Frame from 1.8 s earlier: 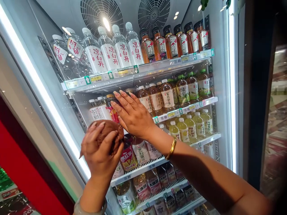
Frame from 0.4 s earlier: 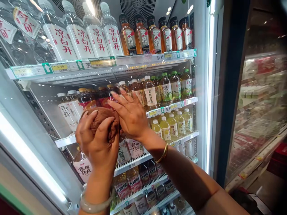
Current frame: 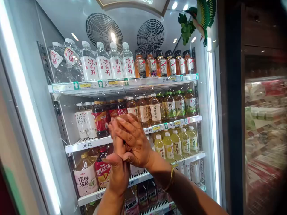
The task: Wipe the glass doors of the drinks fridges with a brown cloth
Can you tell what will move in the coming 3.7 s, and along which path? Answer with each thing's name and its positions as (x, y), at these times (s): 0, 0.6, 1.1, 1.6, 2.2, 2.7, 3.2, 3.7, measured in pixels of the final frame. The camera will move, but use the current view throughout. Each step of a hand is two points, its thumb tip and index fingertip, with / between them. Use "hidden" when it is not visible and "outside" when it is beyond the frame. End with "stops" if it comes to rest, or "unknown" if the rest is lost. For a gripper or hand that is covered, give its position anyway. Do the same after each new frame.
brown cloth: (127, 137) (134, 134) (152, 128) (158, 129) (165, 130) (170, 129) (169, 126) (164, 133)
left hand: (107, 157)/(114, 123) (124, 150)/(114, 129) (136, 131)/(131, 115) (142, 130)/(136, 115) (142, 132)/(136, 117) stops
right hand: (112, 160)/(114, 131) (127, 142)/(123, 137) (146, 132)/(144, 127) (151, 134)/(148, 129) (157, 134)/(156, 130) (161, 135)/(160, 132) (158, 136)/(159, 131) (158, 137)/(155, 134)

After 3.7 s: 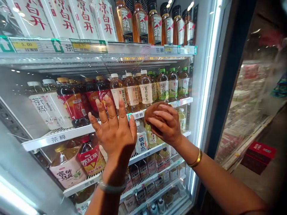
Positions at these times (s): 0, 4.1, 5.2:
left hand: (133, 119)/(122, 98) (180, 126)/(184, 113) (180, 130)/(182, 118)

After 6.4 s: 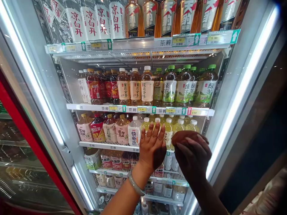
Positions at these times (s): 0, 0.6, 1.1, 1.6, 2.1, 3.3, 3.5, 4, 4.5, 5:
brown cloth: (188, 143) (172, 132) (148, 135) (134, 127) (115, 129) (84, 135) (83, 126) (78, 126) (74, 127) (76, 131)
left hand: (160, 139)/(164, 126) (145, 139)/(143, 125) (124, 137)/(119, 123) (110, 136)/(103, 122) (97, 136)/(89, 123) (69, 134)/(58, 121) (68, 134)/(55, 122) (63, 135)/(49, 122) (60, 137)/(48, 125) (62, 141)/(51, 129)
right hand: (175, 146)/(177, 145) (160, 137)/(161, 135) (136, 141)/(135, 139) (124, 134)/(121, 131) (107, 138)/(102, 134) (79, 142)/(70, 139) (76, 135)/(68, 132) (70, 135)/(63, 132) (67, 138)/(56, 133) (68, 141)/(60, 138)

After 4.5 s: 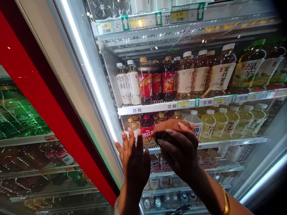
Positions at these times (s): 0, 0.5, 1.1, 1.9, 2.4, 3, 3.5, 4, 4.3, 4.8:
brown cloth: (173, 131) (173, 137) (170, 143) (210, 146) (235, 142) (244, 135) (248, 134) (257, 132) (248, 142) (258, 141)
left hand: (142, 148)/(140, 135) (145, 153)/(143, 140) (152, 157)/(151, 147) (174, 156)/(179, 145) (191, 153)/(200, 141) (207, 151)/(215, 138) (212, 150)/(220, 138) (221, 150)/(228, 136) (226, 149)/(238, 135) (233, 148)/(250, 134)
right hand: (163, 147)/(158, 144) (165, 152)/(162, 149) (165, 158)/(160, 157) (203, 157)/(202, 157) (226, 153)/(227, 153) (234, 148)/(236, 147) (238, 147)/(241, 146) (244, 144)/(248, 143) (244, 152)/(244, 152) (254, 151)/(257, 149)

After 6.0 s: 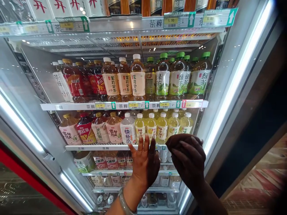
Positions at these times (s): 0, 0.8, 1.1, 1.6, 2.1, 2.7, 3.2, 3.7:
brown cloth: (183, 145) (191, 145) (212, 142) (219, 144) (216, 143) (213, 142) (217, 139) (206, 140)
left hand: (153, 152)/(153, 140) (172, 154)/(175, 142) (176, 153)/(180, 140) (186, 155)/(193, 142) (187, 156)/(194, 143) (188, 159)/(196, 146) (180, 157)/(188, 143) (168, 156)/(174, 142)
right hand: (173, 152)/(172, 151) (183, 155)/(182, 153) (198, 149)/(202, 147) (203, 150)/(209, 148) unknown

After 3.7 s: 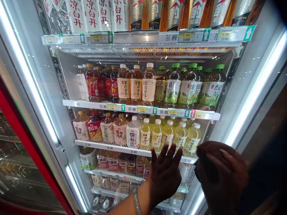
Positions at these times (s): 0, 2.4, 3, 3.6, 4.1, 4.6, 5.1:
brown cloth: (216, 155) hidden (95, 148) (79, 139) (73, 140) stops
left hand: (173, 165)/(180, 151) (88, 151)/(80, 137) (73, 152)/(63, 137) (65, 149)/(53, 135) (58, 148)/(46, 135) (56, 148)/(42, 136) (60, 151)/(48, 138)

